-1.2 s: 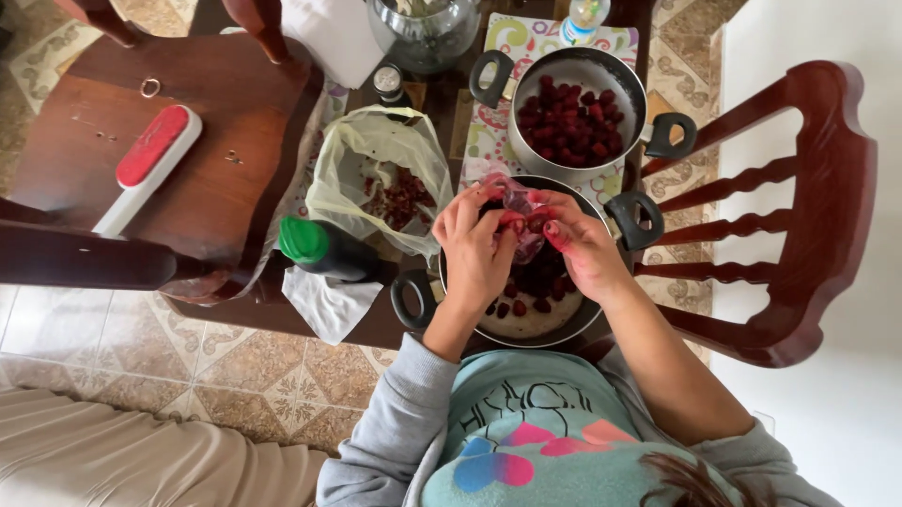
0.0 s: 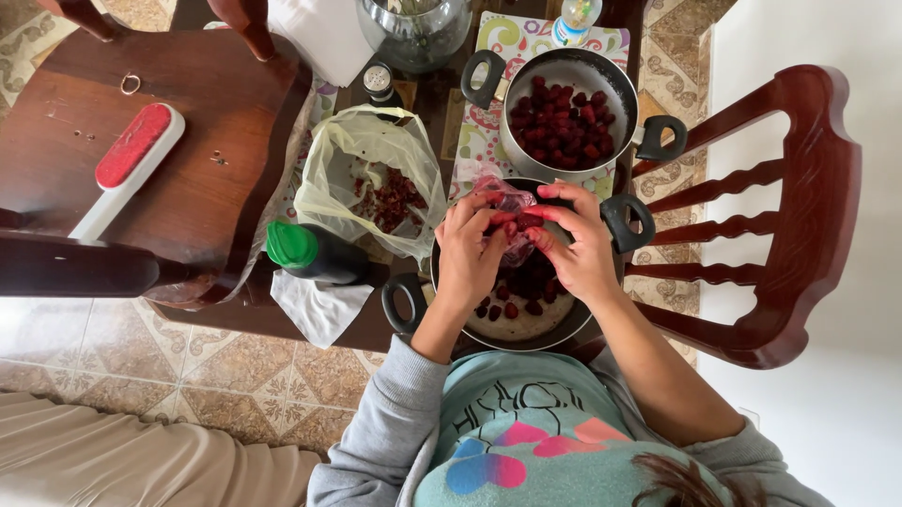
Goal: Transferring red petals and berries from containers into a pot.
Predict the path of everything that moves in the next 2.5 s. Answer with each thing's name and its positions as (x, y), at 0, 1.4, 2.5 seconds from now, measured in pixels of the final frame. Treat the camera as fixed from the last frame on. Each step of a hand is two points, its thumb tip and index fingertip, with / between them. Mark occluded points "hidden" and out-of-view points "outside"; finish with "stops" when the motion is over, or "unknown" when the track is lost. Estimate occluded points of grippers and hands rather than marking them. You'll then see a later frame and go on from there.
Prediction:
left hand: (505, 234)/(506, 216) (490, 230)/(484, 214) (398, 189)/(397, 176)
right hand: (526, 235)/(528, 211) (581, 233)/(558, 241) (546, 261)/(543, 240)

